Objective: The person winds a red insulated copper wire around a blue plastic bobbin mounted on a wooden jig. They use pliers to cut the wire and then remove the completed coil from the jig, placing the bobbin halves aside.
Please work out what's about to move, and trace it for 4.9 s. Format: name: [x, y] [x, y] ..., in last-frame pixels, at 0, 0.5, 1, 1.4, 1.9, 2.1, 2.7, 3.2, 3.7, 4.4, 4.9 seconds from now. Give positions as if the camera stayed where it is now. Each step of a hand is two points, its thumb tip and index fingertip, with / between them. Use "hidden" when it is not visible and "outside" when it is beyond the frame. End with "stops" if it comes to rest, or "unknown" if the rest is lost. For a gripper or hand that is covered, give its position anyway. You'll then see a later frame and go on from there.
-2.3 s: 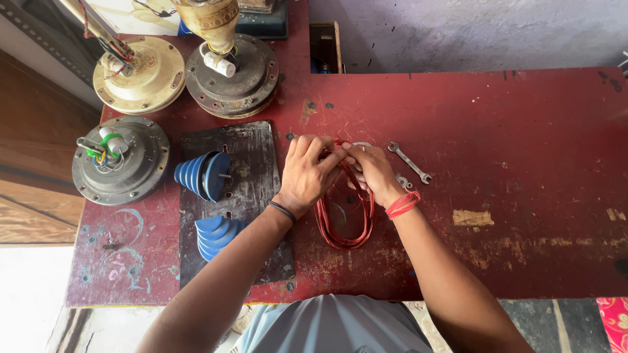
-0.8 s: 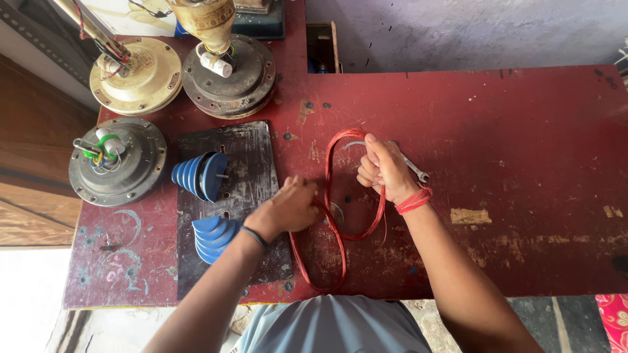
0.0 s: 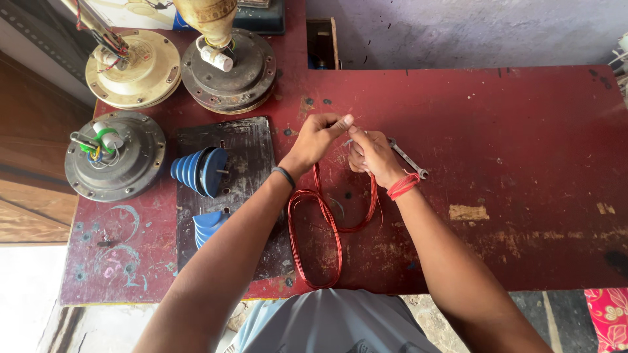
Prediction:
red copper wire coil: [345, 178] [348, 176] [343, 184] [340, 184] [341, 187] stops
left hand: [348, 117]/[352, 131] [347, 117]/[353, 120] [332, 127]/[342, 137] [343, 128]/[343, 123] [338, 128]/[332, 123] [339, 127]/[331, 113] [339, 130]/[342, 127] [337, 140]/[344, 135] [328, 127]/[335, 115] [342, 134]/[344, 142] [337, 133]/[344, 150]
right hand: [354, 129]/[369, 153] [353, 126]/[353, 114] [354, 133]/[350, 132] [350, 133]/[346, 131] [347, 138]/[343, 134] [345, 136]/[344, 135] [345, 133]/[343, 131] [351, 132]/[349, 128] stops

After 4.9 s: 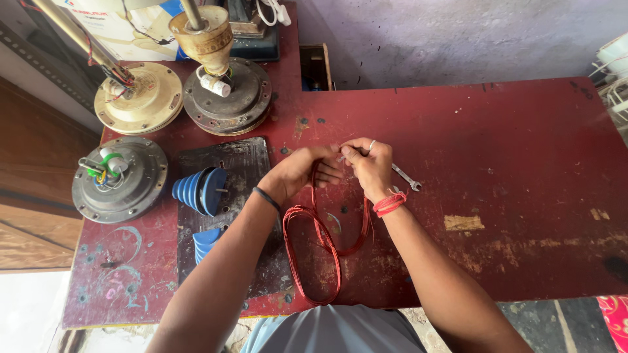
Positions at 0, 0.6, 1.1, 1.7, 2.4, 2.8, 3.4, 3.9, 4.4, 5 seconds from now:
red copper wire coil: [341, 202] [337, 204] [339, 203] [339, 203] [341, 201] [343, 200] [342, 194] [340, 174] [341, 185] [319, 181]
left hand: [332, 149]/[339, 165] [327, 145]/[324, 149] [331, 144]/[333, 162] [337, 152]/[336, 164] [340, 153]/[336, 160] [335, 143]/[334, 157] [330, 137]/[331, 152] [296, 123]/[308, 134] [288, 144]/[305, 157] [269, 109]/[292, 124]
right hand: [345, 149]/[343, 148] [338, 152]/[336, 149] [341, 151]/[339, 150] [342, 149]/[340, 149] [346, 148]/[344, 148] [344, 148]/[343, 148] [343, 156]/[343, 142] [382, 186]/[374, 192] [387, 193]/[387, 205] [338, 216]/[339, 225]

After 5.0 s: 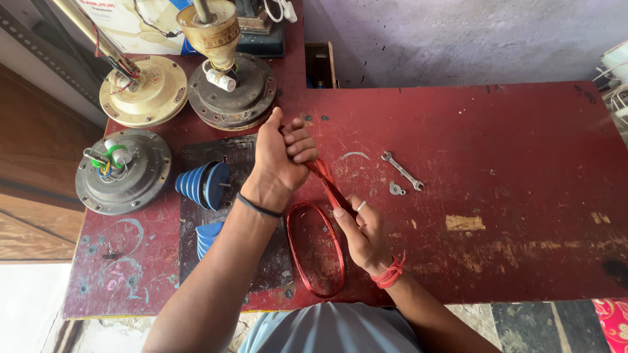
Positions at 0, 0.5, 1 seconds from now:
red copper wire coil: [324, 176] [330, 167] [307, 170]
left hand: [275, 103]/[298, 118] [324, 126]/[338, 140] [300, 138]/[308, 152]
right hand: [341, 212]/[342, 221] [358, 196]/[360, 212] [378, 207]/[379, 198]

